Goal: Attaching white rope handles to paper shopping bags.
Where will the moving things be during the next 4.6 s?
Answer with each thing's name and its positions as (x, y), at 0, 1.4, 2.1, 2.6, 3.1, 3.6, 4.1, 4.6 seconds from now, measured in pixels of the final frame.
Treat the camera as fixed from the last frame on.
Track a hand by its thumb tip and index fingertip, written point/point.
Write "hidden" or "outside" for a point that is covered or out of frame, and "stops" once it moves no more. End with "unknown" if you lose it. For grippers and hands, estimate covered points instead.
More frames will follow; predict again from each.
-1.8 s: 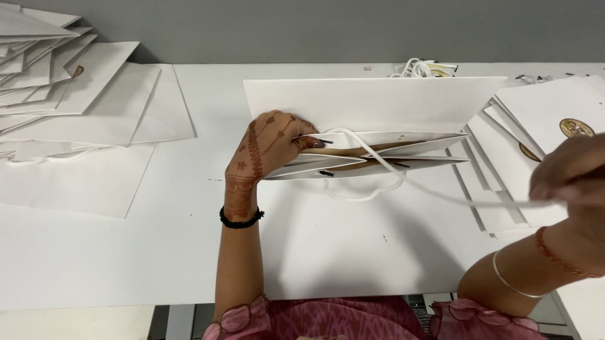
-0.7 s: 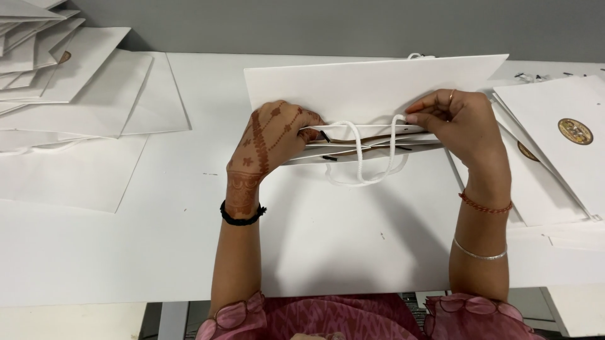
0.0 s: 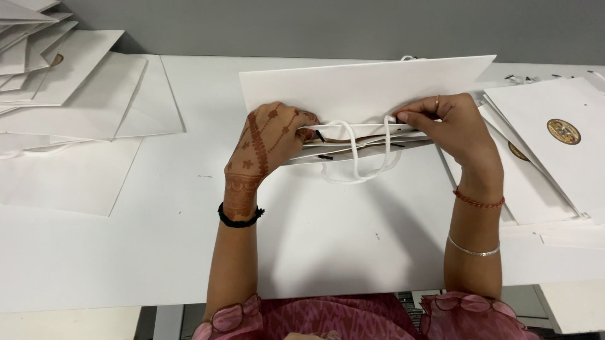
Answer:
white paper bag with round logo: (364, 113) (360, 113) (354, 110) (352, 110) (354, 106) (352, 107) (354, 113) (348, 113)
white rope handle: (367, 178) (366, 177) (365, 173) (371, 162) (372, 159) (424, 122) (396, 187) (336, 183)
left hand: (309, 131)/(313, 125) (302, 125)/(308, 125) (305, 123)/(305, 123) (304, 120)/(304, 121) (305, 120)/(304, 120) (304, 121)/(302, 121) (305, 121)/(298, 120) (314, 116)/(296, 122)
right hand: (402, 115)/(399, 111) (391, 120)/(395, 108) (391, 122)/(396, 116) (400, 109)/(403, 108) (384, 174)/(379, 145) (442, 133)/(445, 125) (402, 214)/(413, 199) (336, 203)/(354, 199)

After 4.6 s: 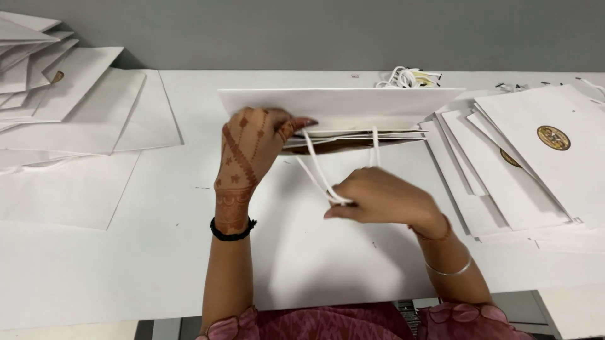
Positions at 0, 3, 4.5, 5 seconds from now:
white paper bag with round logo: (342, 125) hidden (183, 110) (183, 110)
white rope handle: (333, 194) hidden (200, 99) (200, 99)
white paper bag with round logo: (550, 144) hidden outside (557, 154)
left hand: (309, 129)/(292, 134) (129, 76)/(129, 80) (337, 204)/(341, 205) (339, 198)/(338, 202)
right hand: (334, 213)/(351, 209) (466, 124)/(467, 115) (564, 130)/(560, 123) unknown

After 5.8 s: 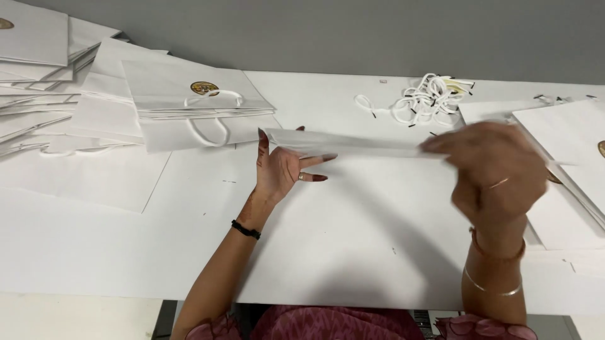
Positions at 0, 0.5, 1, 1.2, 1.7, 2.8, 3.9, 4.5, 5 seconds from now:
white paper bag with round logo: (199, 104) (199, 104) (199, 104) (199, 104) (185, 117) (211, 115) hidden hidden hidden
white rope handle: (217, 93) (217, 93) (217, 93) (217, 93) (198, 106) (205, 92) hidden hidden hidden
white paper bag with round logo: (378, 146) (342, 201) (334, 225) (349, 236) (349, 236) (349, 236) (349, 236) (349, 236) (365, 239)
left hand: (259, 132)/(304, 128) (271, 142)/(285, 139) (287, 152)/(295, 152) (265, 142)/(240, 153) (198, 123)/(180, 152) (186, 139)/(193, 136) (140, 80)/(143, 69) (205, 49)/(198, 35) (355, 192)/(337, 169)
right hand: (474, 145)/(444, 149) (384, 201)/(379, 172) (379, 176)/(384, 172) (378, 176)/(379, 169) (385, 180)/(383, 170) (386, 182)/(380, 173) (390, 195)/(385, 185) (395, 201)/(391, 191) (449, 167)/(459, 163)

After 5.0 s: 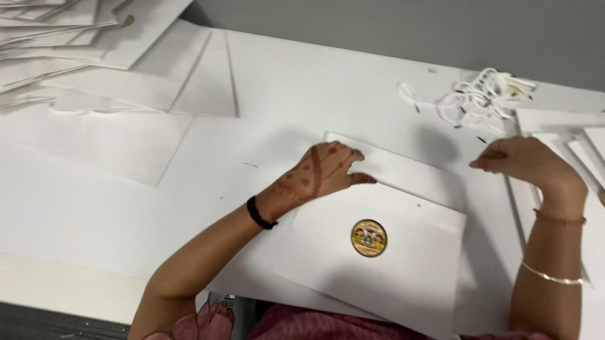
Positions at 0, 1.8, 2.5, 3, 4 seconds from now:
white paper bag with round logo: (373, 231) (365, 208) (367, 208) (370, 210) (374, 221)
left hand: (369, 182)/(354, 157) (339, 180)/(335, 165) (337, 171)/(339, 165) (337, 173)/(339, 166) (350, 182)/(347, 174)

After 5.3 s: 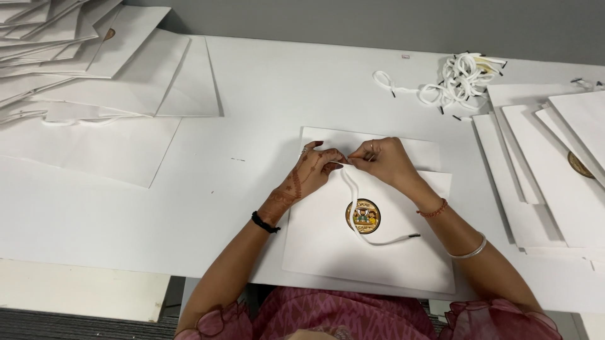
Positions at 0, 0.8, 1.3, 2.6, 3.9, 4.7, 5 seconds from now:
white paper bag with round logo: (369, 210) (366, 211) (364, 203) (358, 196) stops
white rope handle: (354, 217) (352, 229) (398, 193) (412, 172) (375, 192) (371, 208) (371, 208)
left hand: (337, 166)/(344, 163) (331, 164)/(337, 161) (320, 158)/(328, 159) (375, 168)/(365, 152) (370, 160)/(373, 152) (371, 171)/(386, 168) (369, 170)/(385, 163)
right hand: (354, 160)/(353, 160) (346, 194)/(354, 193) (407, 193)/(417, 198) (492, 147)/(473, 142) (386, 157)/(388, 139) (395, 164)/(394, 162) (396, 159)/(396, 157)

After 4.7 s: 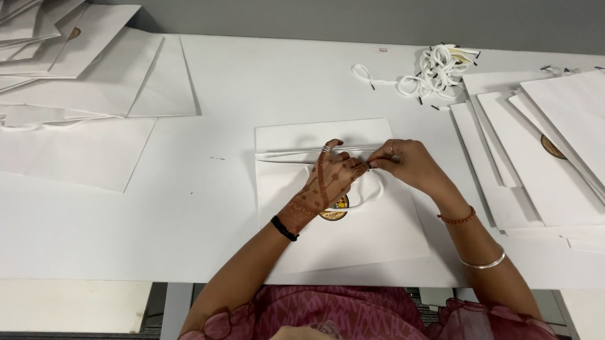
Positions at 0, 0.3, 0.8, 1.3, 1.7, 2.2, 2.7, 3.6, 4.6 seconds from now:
white paper bag with round logo: (337, 196) (338, 197) (336, 198) (332, 197) (330, 196) (333, 200) (339, 160) (353, 125) (339, 109)
white rope handle: (352, 208) (352, 208) (345, 208) (338, 204) (334, 204) (330, 214) (339, 188) (337, 191) (326, 186)
left hand: (350, 171)/(365, 168) (348, 170)/(364, 162) (348, 165)/(361, 158) (343, 158)/(351, 151) (342, 158)/(349, 151) (315, 140)/(315, 143) (292, 125)/(291, 128) (284, 135)/(287, 133) (266, 120)/(272, 116)
right hand: (374, 163)/(373, 161) (374, 158)/(374, 156) (376, 147)/(376, 144) (359, 168)/(361, 170) (359, 167)/(363, 169) (370, 173)/(371, 154) (398, 139)/(399, 139) (404, 143)/(398, 132) (443, 99)/(444, 95)

